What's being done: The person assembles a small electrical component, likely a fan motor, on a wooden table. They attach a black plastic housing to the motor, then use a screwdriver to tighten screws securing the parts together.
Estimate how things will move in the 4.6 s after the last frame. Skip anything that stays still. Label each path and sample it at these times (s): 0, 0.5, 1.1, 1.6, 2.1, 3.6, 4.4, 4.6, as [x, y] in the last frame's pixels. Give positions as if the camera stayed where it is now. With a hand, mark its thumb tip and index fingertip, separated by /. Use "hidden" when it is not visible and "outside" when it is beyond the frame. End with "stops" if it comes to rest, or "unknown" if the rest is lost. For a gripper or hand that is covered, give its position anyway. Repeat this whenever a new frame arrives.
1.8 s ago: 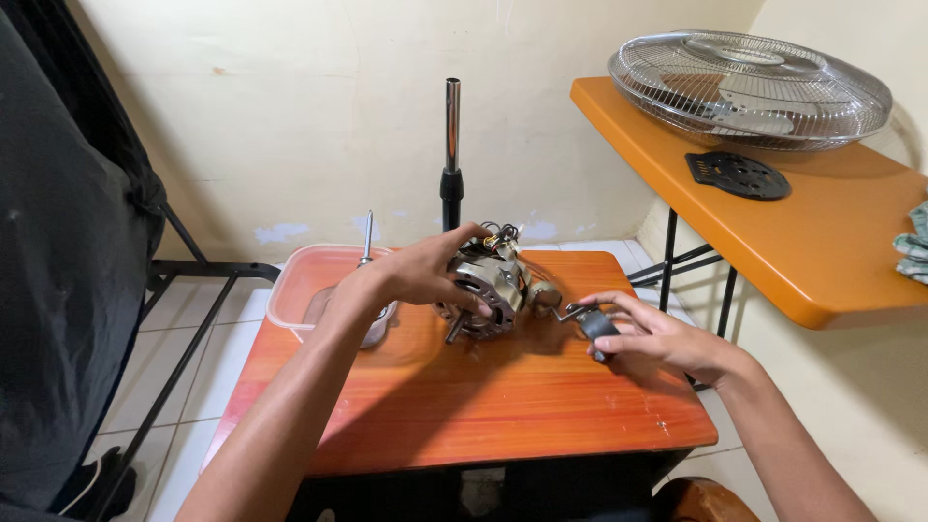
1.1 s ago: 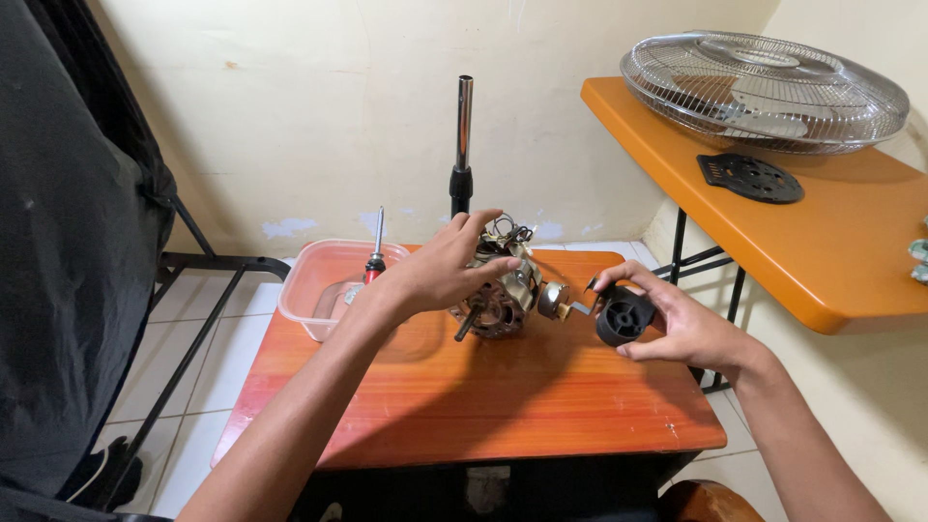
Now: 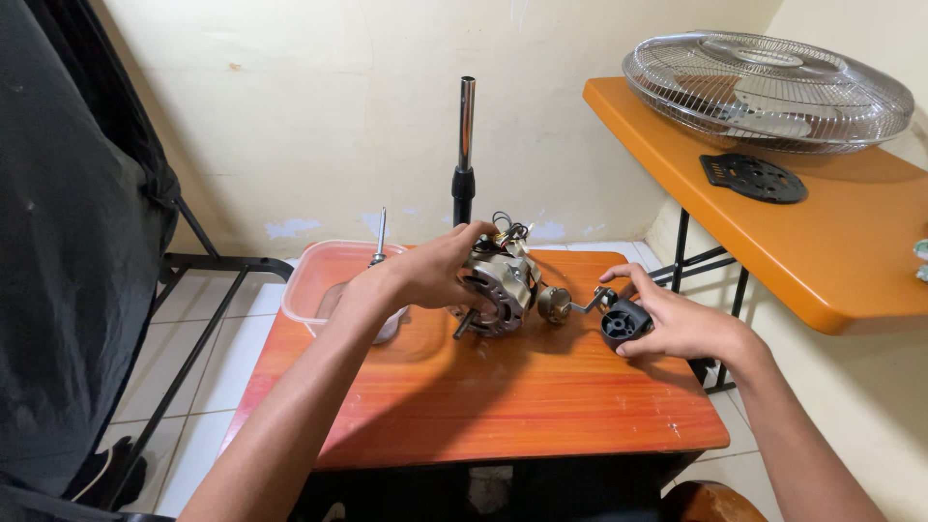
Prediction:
black plastic housing with metal linkage: [625, 322] [617, 344] [615, 331] [584, 335] [579, 333] [572, 304] [553, 238] [553, 245]
left hand: [489, 311]/[498, 231] [491, 313]/[497, 232] [493, 313]/[501, 230] [490, 314]/[492, 222] [518, 323]/[530, 277] [534, 285]/[518, 237] [506, 249]/[517, 242] [502, 250]/[518, 245]
right hand: [616, 353]/[607, 283] [608, 330]/[595, 302] [621, 334]/[586, 292] [570, 332]/[553, 288] [568, 310]/[555, 283] [559, 321]/[536, 274] [550, 276]/[544, 261] [541, 278]/[536, 239]

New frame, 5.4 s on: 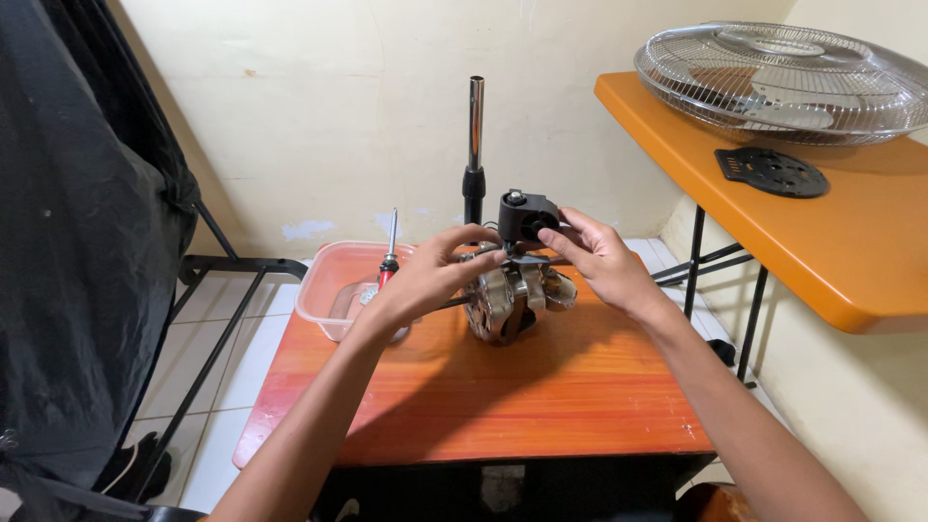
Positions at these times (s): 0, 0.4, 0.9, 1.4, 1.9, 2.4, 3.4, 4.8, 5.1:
silver metal fan motor: [503, 302] [500, 304] [494, 306] [494, 301] [490, 303] [482, 300] [511, 289] [498, 293] [498, 293]
black plastic housing with metal linkage: [528, 218] [531, 222] [530, 221] [527, 216] [525, 215] [519, 208] [509, 208] [510, 180] [502, 200]
left hand: [493, 261]/[494, 252] [495, 265]/[500, 246] [495, 267]/[500, 250] [482, 254]/[494, 243] [484, 256]/[498, 243] [480, 247]/[493, 240] [499, 295]/[478, 259] [460, 220]/[478, 201] [469, 251]/[476, 232]
right hand: [543, 235]/[529, 211] [553, 303]/[544, 235] [547, 338]/[530, 293] [521, 356]/[498, 260] [533, 345]/[520, 266] [509, 328]/[511, 263] [531, 220]/[526, 189] [533, 192]/[526, 159] [526, 207]/[515, 175]

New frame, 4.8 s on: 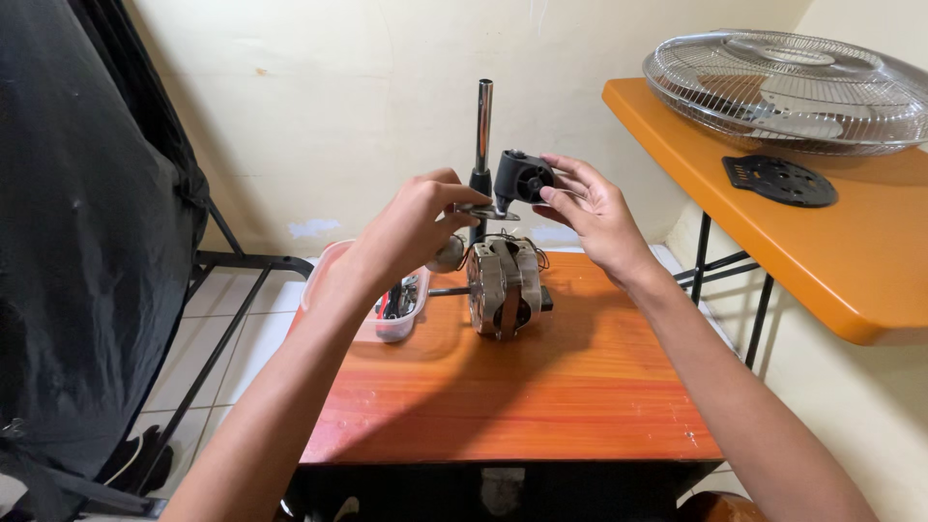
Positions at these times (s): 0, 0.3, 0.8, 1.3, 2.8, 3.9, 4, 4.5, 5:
black plastic housing with metal linkage: [523, 178] [514, 198] [531, 205] [532, 210] [544, 214] [531, 205] [531, 204] [520, 201] [528, 172]
red and black screwdriver: [387, 300] [387, 300] [387, 300] [387, 300] [411, 280] [399, 280] [394, 271] [427, 198] [462, 167]
left hand: [472, 217]/[490, 199] [480, 249]/[488, 230] [491, 252]/[496, 228] [455, 225]/[481, 218] [410, 301]/[394, 298] [398, 305]/[381, 293] [390, 297]/[374, 288] [432, 229]/[414, 226] [473, 202]/[455, 201]
right hand: [545, 191]/[539, 158] [538, 206]/[528, 173] [550, 218]/[543, 186] [551, 218]/[536, 186] [549, 234]/[550, 188] [546, 216]/[542, 185] [549, 213]/[544, 182] [533, 227]/[533, 186] [548, 181]/[537, 154]

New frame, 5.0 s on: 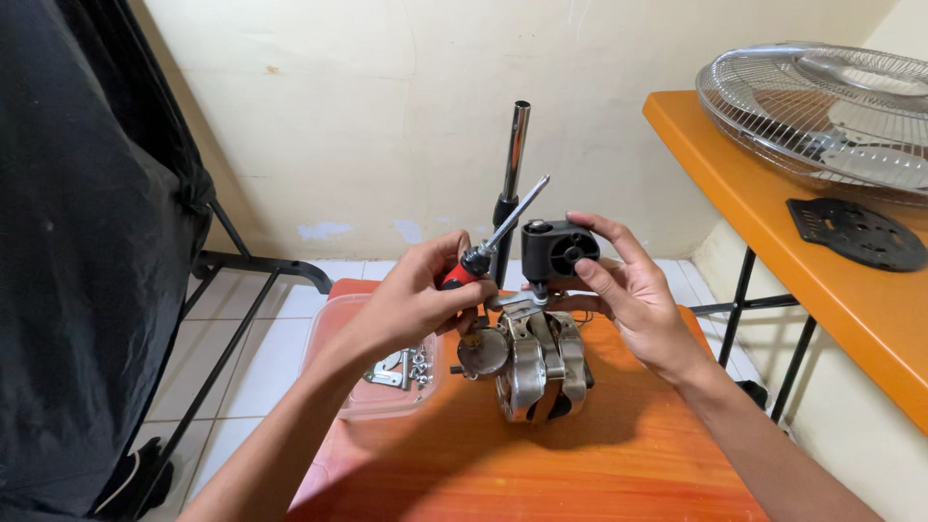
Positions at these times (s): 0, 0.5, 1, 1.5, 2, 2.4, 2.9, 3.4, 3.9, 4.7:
black plastic housing with metal linkage: [558, 251] [630, 152] [564, 108] [600, 147] [573, 156] [597, 222] [646, 245] [591, 219] [527, 213] [554, 283]
red and black screwdriver: [474, 262] [544, 178] [524, 154] [538, 190] [522, 199] [547, 251] [603, 272] [533, 251] [468, 240] [498, 306]
left hand: [487, 289]/[464, 286] [550, 205]/[514, 181] [542, 174]/[516, 170] [553, 213]/[526, 202] [546, 225]/[527, 215] [560, 275]/[532, 265] [612, 293]/[589, 274] [540, 275]/[507, 254] [473, 258]/[441, 230] [508, 324]/[472, 307]
right hand: [585, 265]/[569, 222] [658, 177]/[665, 118] [561, 290]/[548, 236] [601, 229]/[551, 247] [579, 268]/[561, 280] [583, 325]/[567, 293] [612, 350]/[600, 296] [551, 349]/[539, 305] [469, 302]/[471, 271] [544, 336]/[526, 311]

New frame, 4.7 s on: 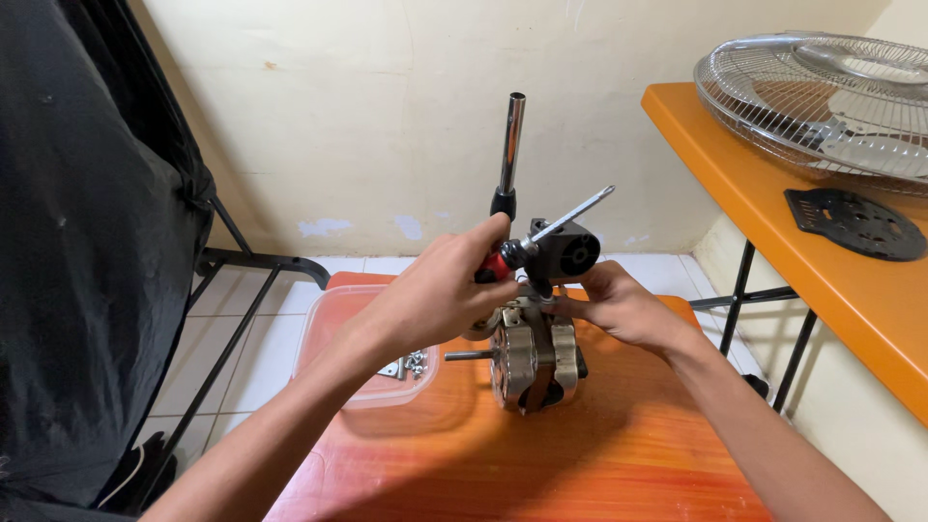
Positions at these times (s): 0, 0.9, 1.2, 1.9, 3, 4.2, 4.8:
black plastic housing with metal linkage: [563, 252] [570, 148] [550, 182] [509, 254] [586, 289] [560, 263] [573, 284]
red and black screwdriver: [510, 257] [533, 181] [536, 199] [484, 210] [601, 285] [526, 198] [545, 225]
left hand: [518, 283]/[484, 267] [561, 206]/[548, 199] [558, 222]/[532, 213] [496, 214]/[474, 206] [590, 257]/[586, 245] [540, 206]/[518, 191] [565, 237]/[544, 215]
right hand: [552, 308]/[534, 285] [573, 283]/[545, 256] [574, 270]/[545, 260] [621, 266]/[590, 284] [584, 287]/[583, 297] [576, 287]/[564, 269] [586, 317]/[561, 277]

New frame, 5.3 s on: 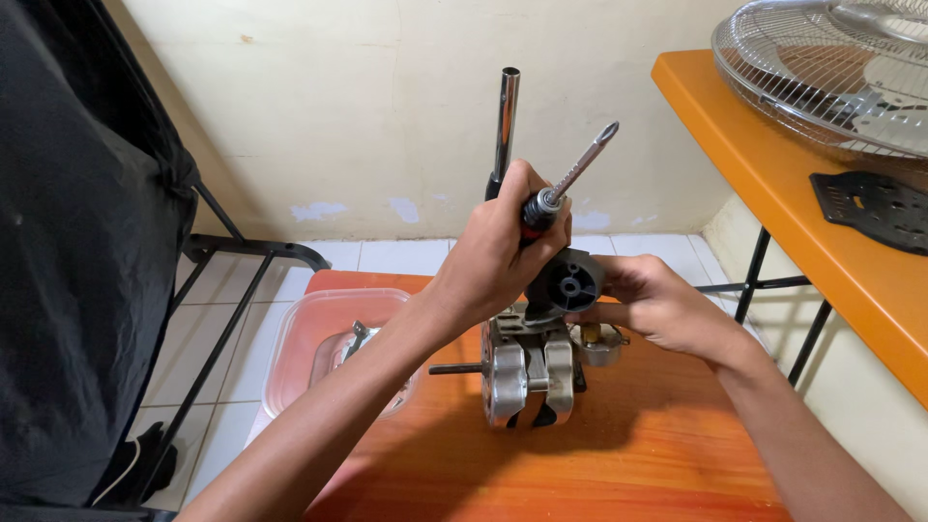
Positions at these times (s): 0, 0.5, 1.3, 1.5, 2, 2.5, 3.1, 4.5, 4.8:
black plastic housing with metal linkage: [567, 283] [579, 301] [568, 270] [566, 300] [558, 276] [564, 261] [558, 259] [553, 277] [552, 275]
red and black screwdriver: [541, 210] [539, 258] [503, 278] [490, 307] [510, 323] [537, 338] [544, 331] [495, 323] [496, 318]
left hand: [562, 226]/[537, 206] [566, 260]/[545, 233] [534, 286]/[516, 266] [514, 331]/[498, 313] [510, 346]/[512, 312] [521, 348]/[552, 316] [525, 339]/[551, 310] [523, 338]/[503, 320] [531, 337]/[525, 268]
right hand: [578, 320]/[558, 297] [571, 313]/[553, 301] [576, 315]/[557, 311] [580, 337]/[567, 326] [565, 320]/[554, 268] [579, 302]/[565, 253] [575, 319]/[577, 245] [587, 349]/[583, 255] [588, 342]/[581, 252]

